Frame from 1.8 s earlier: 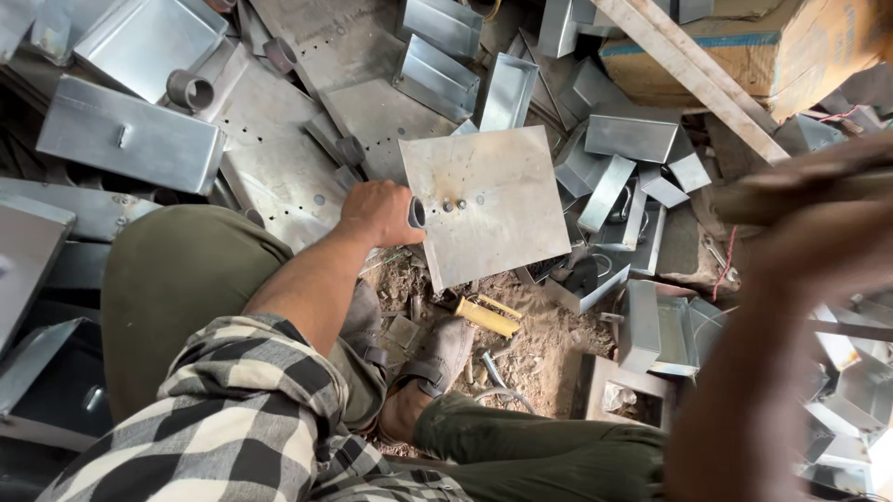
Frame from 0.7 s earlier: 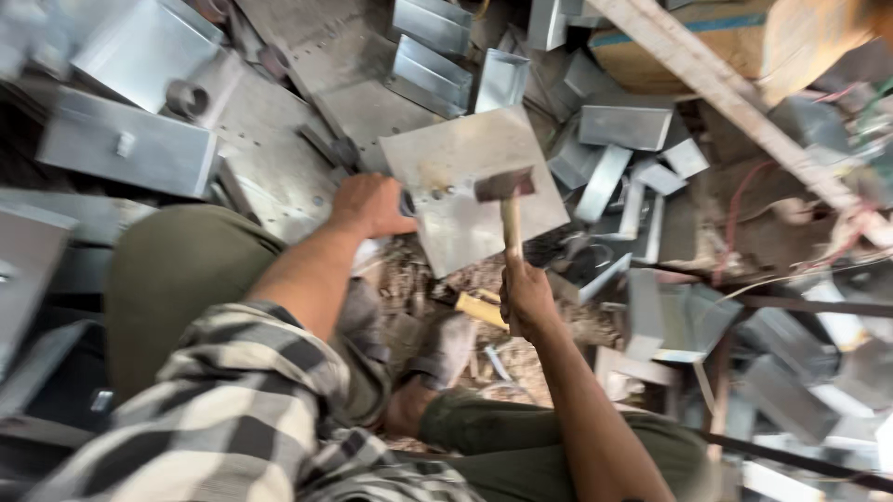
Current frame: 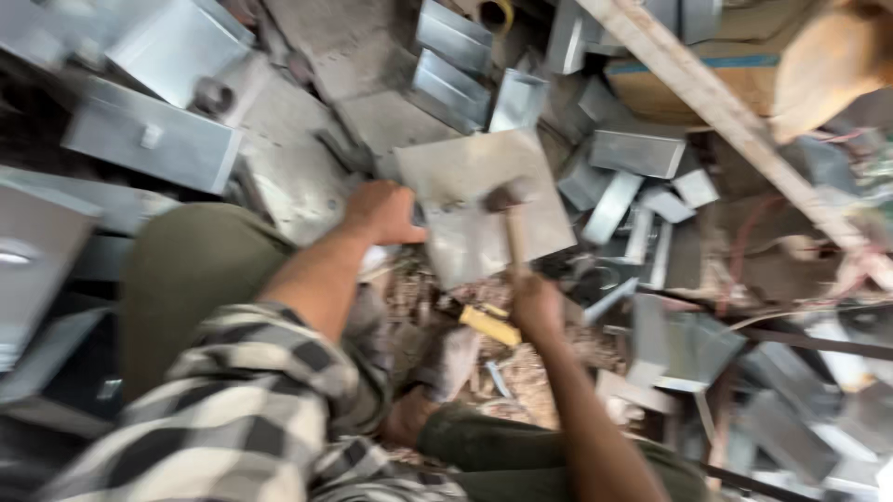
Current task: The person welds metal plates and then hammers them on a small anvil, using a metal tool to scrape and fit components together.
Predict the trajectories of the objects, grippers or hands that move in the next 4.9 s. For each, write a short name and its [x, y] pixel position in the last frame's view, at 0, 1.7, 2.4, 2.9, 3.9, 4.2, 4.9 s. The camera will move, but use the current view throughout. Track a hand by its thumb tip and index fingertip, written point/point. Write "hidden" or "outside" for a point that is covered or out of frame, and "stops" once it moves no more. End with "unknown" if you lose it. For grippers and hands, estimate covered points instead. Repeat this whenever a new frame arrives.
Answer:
hammer with wooden handle: [515, 230] [749, 176] [599, 195] [484, 238] [590, 267] [714, 240] [528, 205]
right hand: [493, 256]/[496, 284] [672, 252]/[681, 257] [581, 246]/[580, 264] [500, 273]/[512, 290] [575, 294]/[563, 313] [667, 283]/[634, 288] [515, 242]/[513, 264]

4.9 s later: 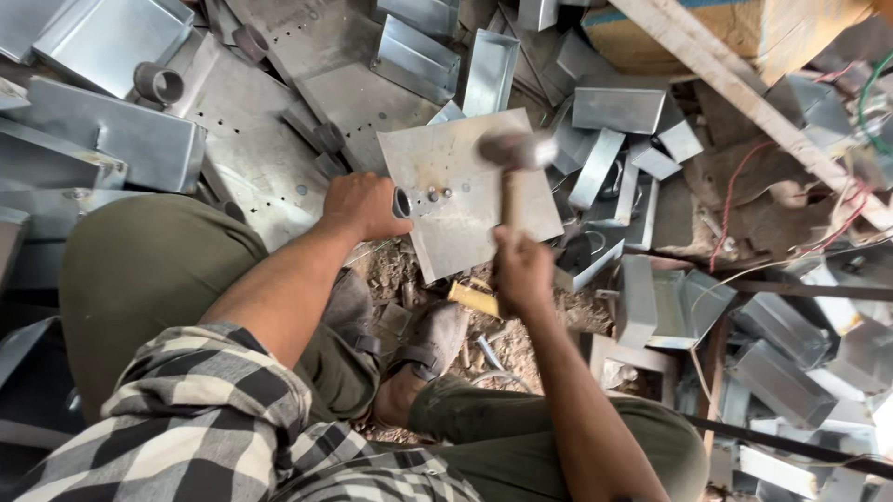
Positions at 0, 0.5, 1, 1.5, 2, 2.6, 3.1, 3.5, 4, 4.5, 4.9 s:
square metal plate with pipe socket: [466, 191] [474, 189] [468, 197] [473, 198] [467, 191] [473, 191] [475, 193] [487, 200] [520, 178] [515, 173] [507, 181]
hammer with wooden handle: [515, 192] [477, 222] [750, 160] [531, 211] [586, 255] [559, 307] [565, 318] [591, 358] stops
left hand: [408, 230]/[386, 211] [408, 232]/[388, 216] [402, 231]/[382, 214] [402, 235]/[383, 210] [407, 220]/[378, 201] [417, 224]/[391, 197] [422, 226]/[397, 190] [437, 208]/[414, 182] [455, 170]/[427, 169] [439, 187]/[417, 198] [423, 191]/[408, 200]
right hand: [505, 232]/[505, 255] [478, 251]/[488, 279] [664, 205]/[630, 230] [517, 249]/[519, 268] [566, 280]/[562, 298] [554, 332]/[565, 352] [560, 323]/[566, 328] [648, 280]/[653, 266] [621, 290]/[626, 274] [608, 294]/[613, 274] [602, 298]/[606, 274]

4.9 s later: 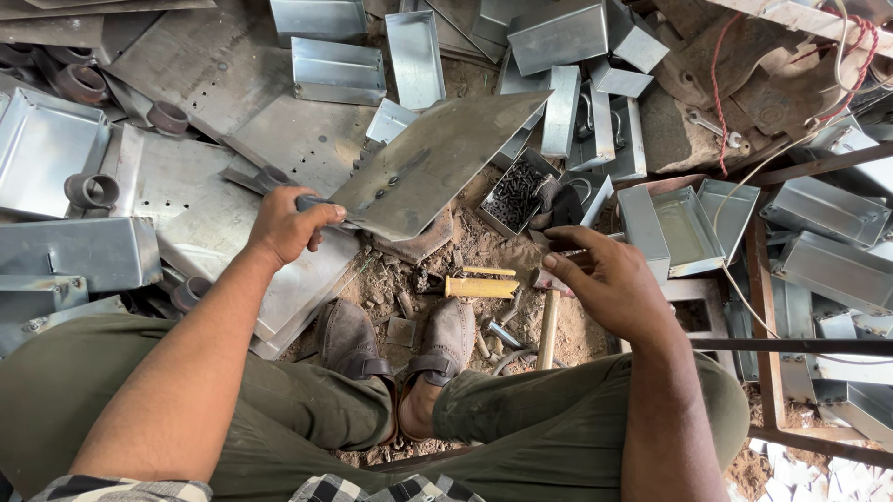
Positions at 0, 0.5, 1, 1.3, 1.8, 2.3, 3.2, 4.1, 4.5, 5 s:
square metal plate with pipe socket: [426, 167] [417, 158] [424, 150] [394, 123] [389, 112] [391, 107] [389, 119] [399, 122] stops
left hand: [341, 210]/[334, 222] [315, 200]/[314, 212] [317, 195]/[320, 208] [303, 175]/[308, 197] [299, 170]/[307, 188] [295, 167]/[304, 187] [297, 179]/[309, 204] [294, 186]/[306, 208] [297, 189]/[305, 216] [298, 194]/[307, 217]
right hand: [547, 260]/[549, 231] [529, 278]/[532, 241] [525, 283]/[531, 246] [545, 274]/[546, 239] [596, 244]/[604, 225] [592, 240]/[599, 223] [500, 215]/[503, 206] [486, 219]/[484, 209] [482, 221]/[484, 209] [478, 225]/[487, 216]

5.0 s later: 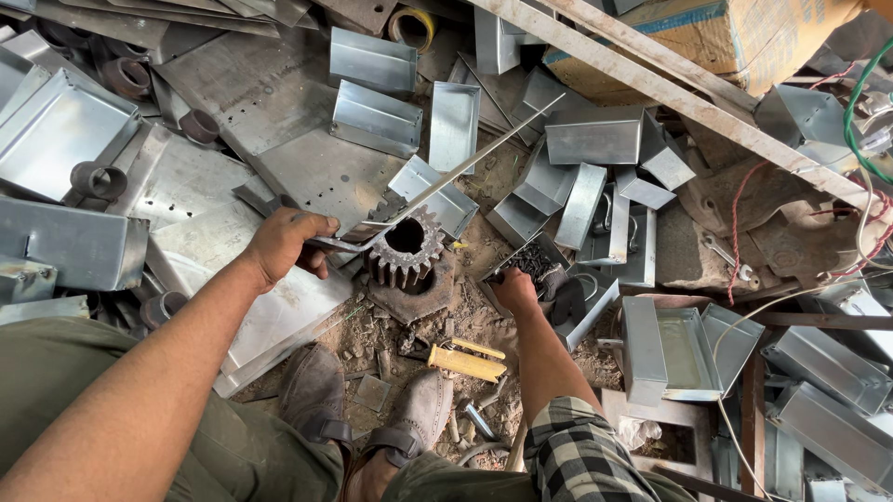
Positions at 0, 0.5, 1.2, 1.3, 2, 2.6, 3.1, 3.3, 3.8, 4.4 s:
square metal plate with pipe socket: [446, 181] [440, 174] [446, 181] [453, 183] [450, 198] [460, 213] [452, 249] [447, 249] [447, 235] [440, 229]
left hand: [330, 221]/[331, 244] [325, 213]/[333, 235] [338, 215]/[340, 237] [343, 218]/[344, 237] [353, 230]/[350, 246] [367, 244]/[353, 258] [389, 266]/[352, 261] [391, 270]/[357, 256] [391, 259]/[359, 243] [392, 268]/[355, 256]
right hand: [489, 284]/[500, 276] [504, 274]/[509, 273] [414, 251]/[415, 244] [408, 252]/[410, 244] [405, 253]/[404, 247] [412, 259]/[409, 260] [403, 281]/[392, 279] [400, 285]/[387, 279] [391, 282]/[390, 267] [387, 280]/[380, 269]

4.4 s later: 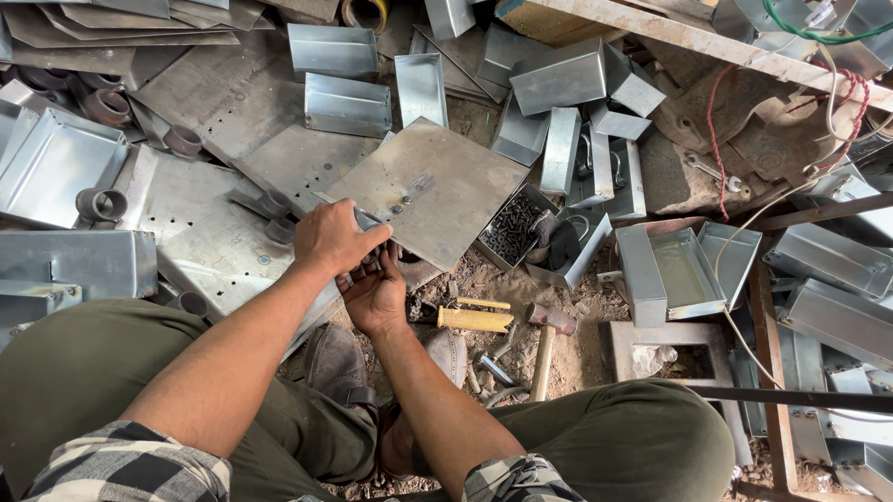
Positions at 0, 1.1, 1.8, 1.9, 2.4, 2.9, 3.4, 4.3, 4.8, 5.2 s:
hammer with wooden handle: [544, 354] [544, 354] [542, 347] [544, 348] [538, 273] [359, 252] [368, 238] [371, 222] [358, 240] [349, 228]
left hand: [389, 233]/[353, 230] [390, 237]/[355, 225] [380, 243]/[344, 223] [379, 245]/[346, 226] [376, 246]/[343, 222] [377, 253]/[345, 228] [381, 252]/[347, 225] [374, 253]/[348, 226] stops
right hand: [387, 249]/[378, 241] [421, 291]/[415, 289] [528, 345]/[546, 345] [531, 339]/[548, 345] [542, 270]/[543, 291] [401, 237]/[423, 250] [412, 239]/[431, 264] [412, 223]/[430, 244] [397, 243]/[420, 259] [387, 230]/[418, 243]

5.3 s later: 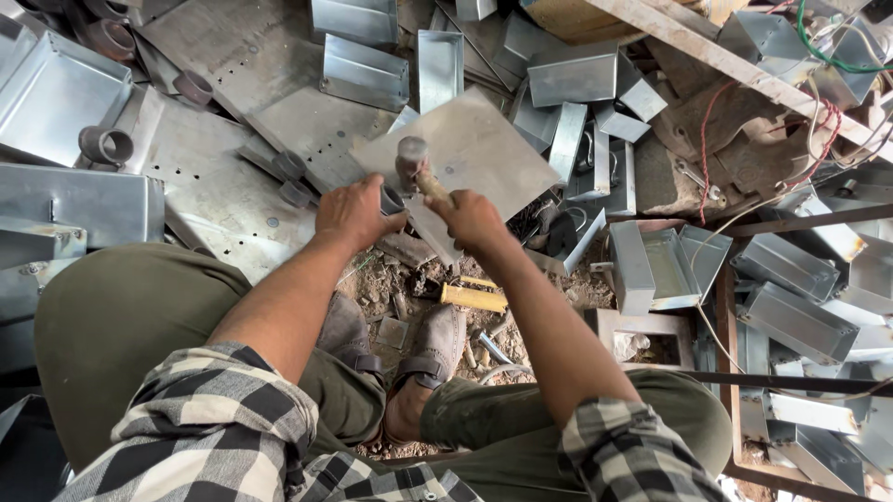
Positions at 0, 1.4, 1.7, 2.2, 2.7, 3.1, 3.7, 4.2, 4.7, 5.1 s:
square metal plate with pipe socket: [455, 165] [447, 160] [444, 159] [453, 160] [448, 163] [454, 168] [460, 180] [456, 175] [458, 177] [456, 184]
hammer with wooden handle: [428, 185] [552, 306] [553, 318] stops
right hand: [427, 190]/[449, 210] [538, 312]/[552, 328] [469, 292]/[500, 265] [388, 230]/[418, 218] [387, 222]/[404, 215] [388, 229]/[397, 222] [454, 225]/[439, 212] [469, 265]/[482, 239] [549, 259]/[561, 245] [663, 268]/[681, 222]

